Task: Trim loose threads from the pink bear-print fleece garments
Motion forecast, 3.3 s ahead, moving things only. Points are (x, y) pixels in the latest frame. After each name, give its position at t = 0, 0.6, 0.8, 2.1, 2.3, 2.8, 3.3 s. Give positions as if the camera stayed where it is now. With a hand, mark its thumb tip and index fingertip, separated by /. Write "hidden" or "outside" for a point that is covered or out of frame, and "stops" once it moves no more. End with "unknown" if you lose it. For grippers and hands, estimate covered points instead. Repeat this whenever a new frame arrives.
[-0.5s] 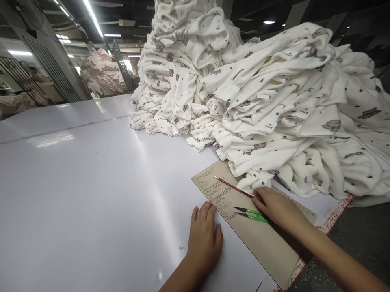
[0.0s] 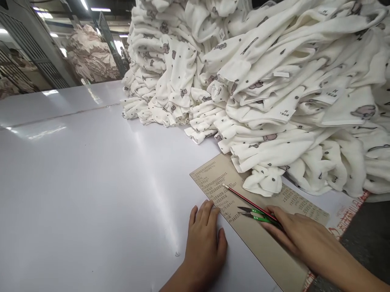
red and black striped pencil: (259, 209) (295, 189) (298, 210) (288, 212) (289, 211) (288, 211) (289, 215)
right hand: (265, 221)/(265, 214) (285, 194)/(282, 220) (276, 200)/(264, 206) (241, 198)/(252, 217) stops

